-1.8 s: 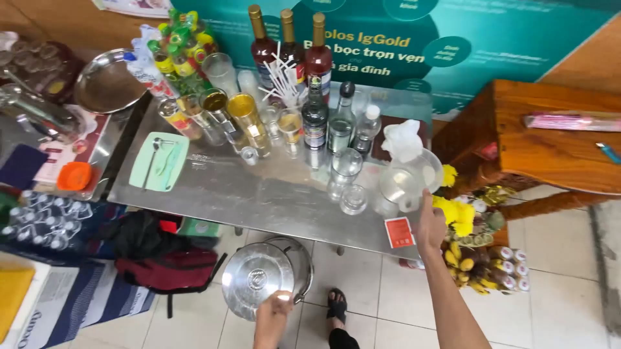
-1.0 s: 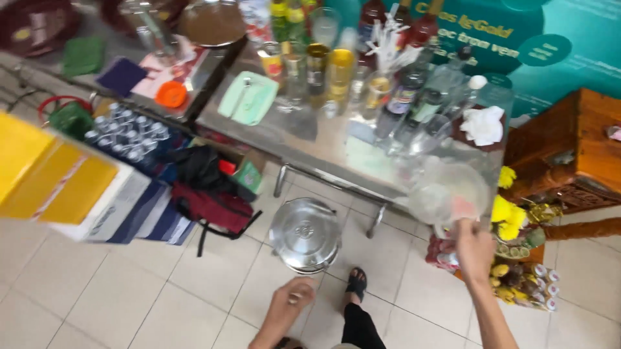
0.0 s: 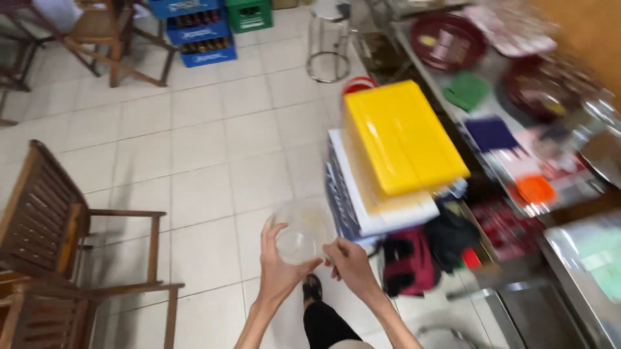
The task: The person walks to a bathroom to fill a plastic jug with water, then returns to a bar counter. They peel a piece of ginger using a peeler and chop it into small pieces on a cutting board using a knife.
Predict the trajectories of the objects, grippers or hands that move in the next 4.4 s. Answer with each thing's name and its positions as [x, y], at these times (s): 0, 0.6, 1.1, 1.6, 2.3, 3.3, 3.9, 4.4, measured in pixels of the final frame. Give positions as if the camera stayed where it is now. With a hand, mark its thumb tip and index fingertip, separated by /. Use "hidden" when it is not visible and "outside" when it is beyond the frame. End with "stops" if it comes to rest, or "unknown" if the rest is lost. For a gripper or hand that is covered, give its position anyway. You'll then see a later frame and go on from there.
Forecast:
clear plastic measuring jug: [299, 234] [226, 66] outside outside outside outside outside outside
left hand: [319, 262]/[287, 226] [240, 75]/[218, 64] outside outside outside outside outside outside
right hand: [326, 248]/[331, 261] [249, 75]/[248, 85] outside outside outside outside outside outside

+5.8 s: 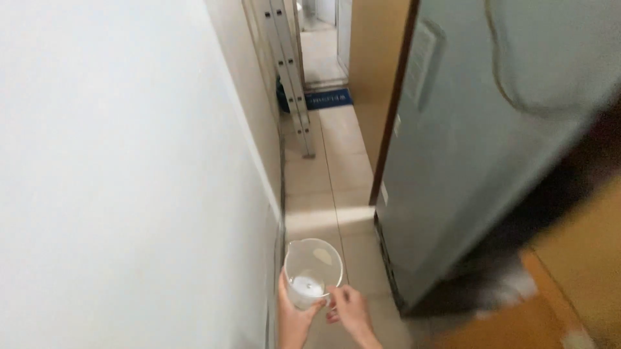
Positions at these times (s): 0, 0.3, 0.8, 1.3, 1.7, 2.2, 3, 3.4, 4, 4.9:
clear plastic measuring jug: [312, 271] [311, 191] [325, 118] [329, 65] [335, 46] [332, 26] [325, 2] outside outside [286, 10]
left hand: [325, 300]/[282, 269] [314, 209]/[290, 196] [319, 125]/[307, 115] [326, 79]/[317, 71] [332, 50]/[324, 44] [330, 26]/[322, 21] outside/[318, 0] outside outside [285, 5]/[291, 9]
right hand: [330, 288]/[333, 303] [317, 194]/[315, 207] unknown

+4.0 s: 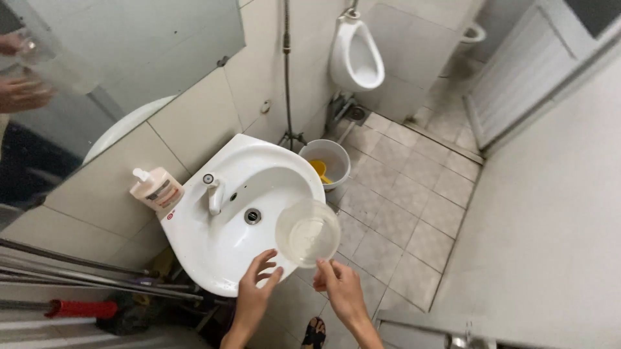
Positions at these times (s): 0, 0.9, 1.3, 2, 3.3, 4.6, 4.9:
clear plastic measuring jug: [308, 234] [251, 233] [242, 224] [251, 236] [248, 215] [248, 215] [256, 222]
white swivel faucet: [213, 192] [213, 192] [213, 192] [219, 210] [223, 198] [227, 201] [226, 204]
left hand: [282, 267]/[276, 250] [249, 230]/[264, 249] [244, 239]/[249, 243] [239, 246]/[245, 249] [238, 195]/[226, 206] [230, 219]/[218, 224] [236, 231]/[235, 237]
right hand: [319, 258]/[313, 281] [257, 234]/[264, 248] [255, 221]/[257, 228] [222, 197]/[220, 194] [221, 198]/[215, 191] [228, 189]/[216, 198] [227, 192]/[217, 200]

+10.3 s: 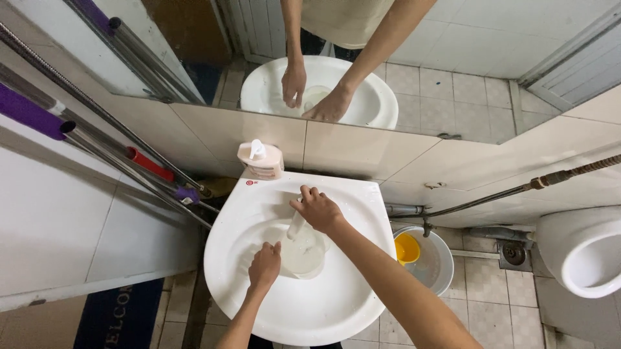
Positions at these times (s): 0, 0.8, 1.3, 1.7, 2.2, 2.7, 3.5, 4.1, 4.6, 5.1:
clear plastic measuring jug: [301, 253] [306, 264] [306, 264] [306, 264] [306, 264] [306, 264] [306, 264] [303, 261] [294, 281] [218, 337]
left hand: [277, 243]/[275, 253] [296, 228]/[285, 224] [295, 231]/[285, 230] [307, 234]/[298, 240] [312, 231]/[304, 238] [311, 229]/[303, 238] [298, 231]/[288, 234] [280, 262]/[275, 266] [272, 290]/[257, 296] outside
right hand: [317, 211]/[302, 202] [308, 216]/[301, 197] [292, 205]/[306, 198] [300, 208]/[307, 195] [312, 208]/[300, 200] [317, 201]/[298, 203] [291, 196]/[308, 192] [324, 263]/[333, 273] [320, 273]/[334, 281] [248, 313]/[266, 317]

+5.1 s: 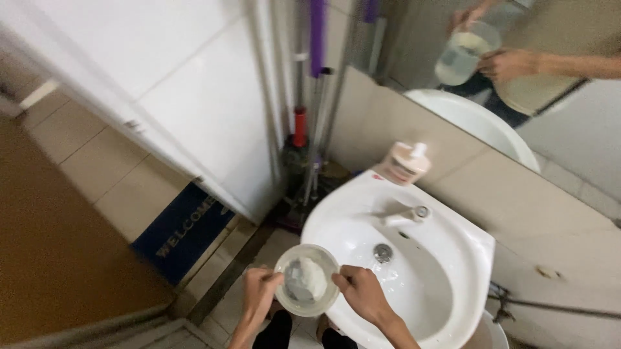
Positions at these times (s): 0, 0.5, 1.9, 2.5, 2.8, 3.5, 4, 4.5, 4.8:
clear plastic measuring jug: [307, 280] [174, 278] outside outside outside outside outside outside outside
left hand: [282, 282]/[270, 291] [155, 298]/[127, 310] outside outside outside outside outside outside outside
right hand: [336, 277]/[353, 289] [210, 256]/[225, 260] [42, 99]/[46, 119] outside outside outside outside outside outside

